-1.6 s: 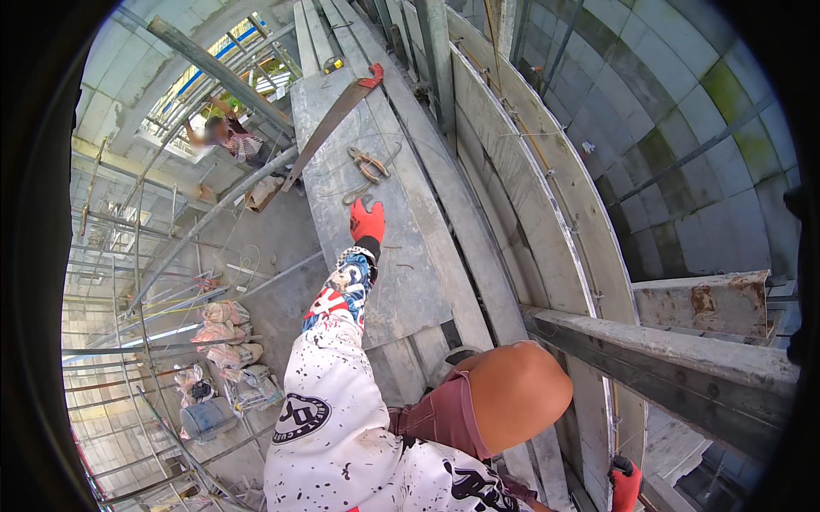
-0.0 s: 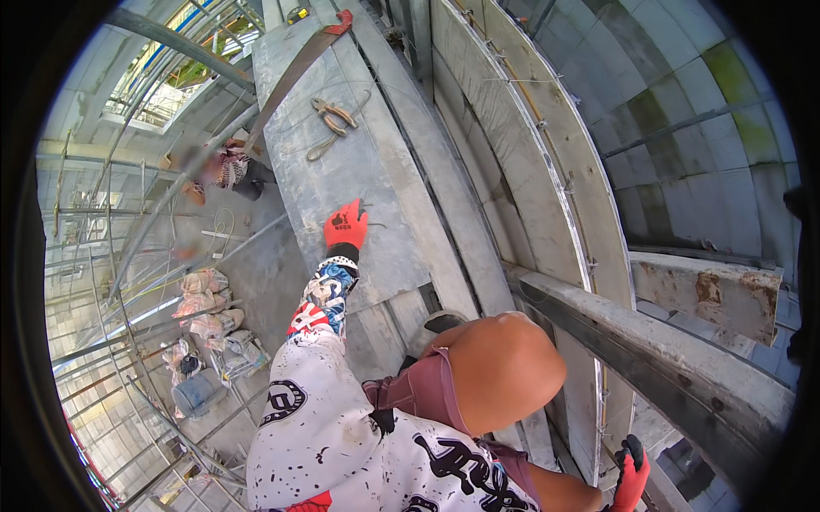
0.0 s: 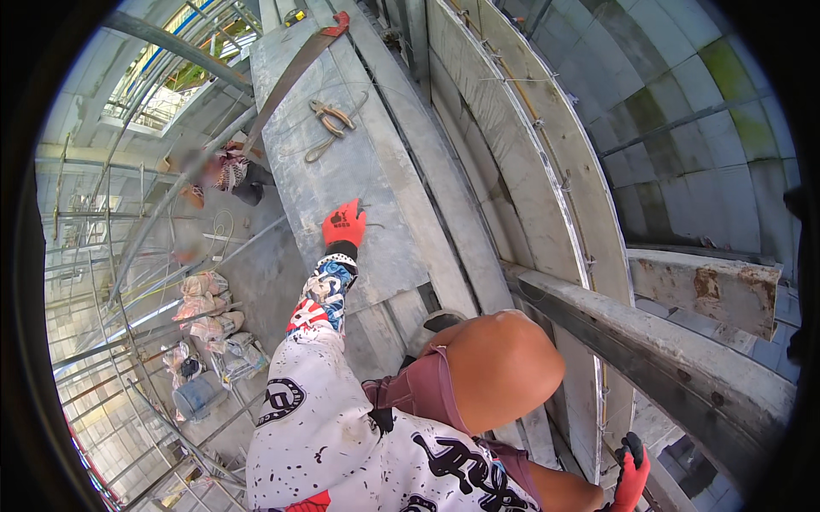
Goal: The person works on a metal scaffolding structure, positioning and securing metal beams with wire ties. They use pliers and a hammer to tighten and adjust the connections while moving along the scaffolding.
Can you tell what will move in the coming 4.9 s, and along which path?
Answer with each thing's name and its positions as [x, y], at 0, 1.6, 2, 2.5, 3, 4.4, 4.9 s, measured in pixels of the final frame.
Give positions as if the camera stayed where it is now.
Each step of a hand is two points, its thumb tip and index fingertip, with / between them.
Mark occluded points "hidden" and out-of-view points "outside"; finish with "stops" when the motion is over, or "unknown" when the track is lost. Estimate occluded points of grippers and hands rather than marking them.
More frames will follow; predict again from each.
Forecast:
claw hammer with pale handle: hidden outside [514, 485] hidden hidden hidden hidden
left hand: [363, 215]/[355, 203] [424, 315]/[421, 307] [436, 289]/[430, 284] [353, 216]/[351, 211] [321, 187]/[323, 192] [329, 197]/[315, 196] [342, 205]/[329, 203]
right hand: [626, 455]/[630, 438] outside [512, 493]/[507, 492] [550, 480]/[552, 483] [594, 506]/[597, 503] [553, 175]/[562, 167] [560, 192]/[574, 174]

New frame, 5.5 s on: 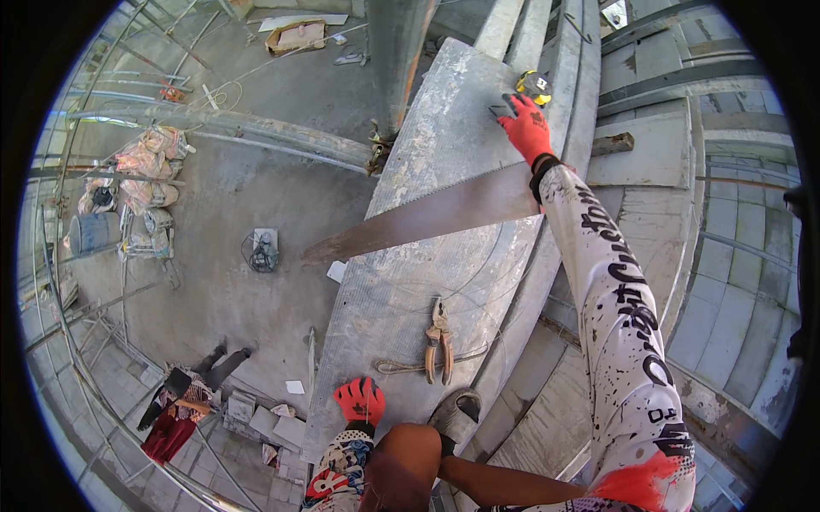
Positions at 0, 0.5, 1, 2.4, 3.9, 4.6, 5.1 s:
short piece of thin tie wire: [366, 407] hidden hidden outside outside outside outside
left hand: [376, 390]/[367, 379] [389, 392]/[381, 382] [392, 377]/[386, 366] outside outside outside outside
right hand: [499, 121]/[508, 101] [496, 118]/[507, 113] [506, 243]/[506, 238] outside outside/[525, 506] outside outside

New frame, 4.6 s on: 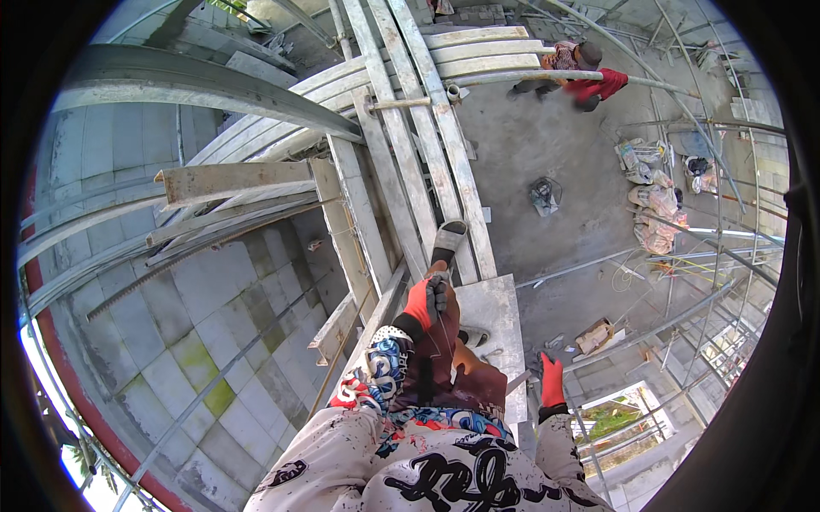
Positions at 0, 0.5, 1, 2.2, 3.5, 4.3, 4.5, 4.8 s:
claw hammer with pale handle: [398, 104] [398, 104] [398, 104] [394, 114] [499, 157] [523, 161] [530, 156] [510, 113]
short piece of thin tie wire: [441, 325] [399, 283] [407, 247] [392, 159] hidden hidden hidden [356, 140]
left hand: [435, 275]/[440, 276] [396, 235]/[405, 235] [391, 194]/[400, 196] [390, 161]/[400, 171] [348, 117]/[346, 123] [348, 157]/[353, 163] [350, 148]/[354, 155] [359, 144]/[361, 154]
right hand: [543, 352]/[538, 349] [561, 288]/[559, 288] [543, 225]/[545, 234] [405, 123]/[400, 120] [493, 187]/[495, 194] [517, 191]/[521, 202] [529, 186]/[530, 198] [513, 149]/[516, 159]

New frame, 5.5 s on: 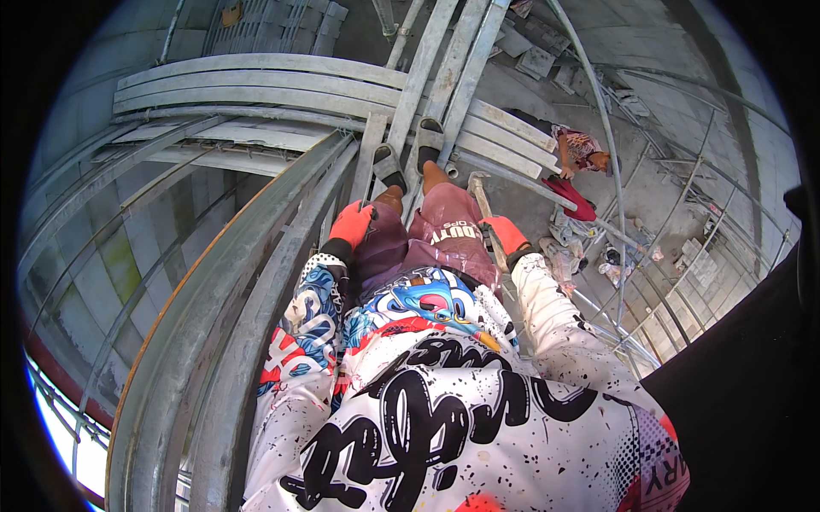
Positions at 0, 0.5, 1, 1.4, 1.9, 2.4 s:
claw hammer with pale handle: [487, 214] [515, 206] [504, 204] [526, 203] [534, 191] [521, 147]
short piece of thin tie wire: [365, 197] [333, 175] [313, 169] [282, 172] [305, 162] hidden
left hand: [368, 209]/[365, 208] [341, 183]/[344, 188] [324, 174]/[335, 180] [294, 166]/[305, 168] [322, 160]/[333, 166] [346, 154]/[357, 159]
right hand: [481, 223]/[474, 227] [508, 222]/[504, 222] [501, 223]/[495, 222] [520, 217]/[522, 225] [534, 214]/[532, 212] [529, 169]/[532, 162]

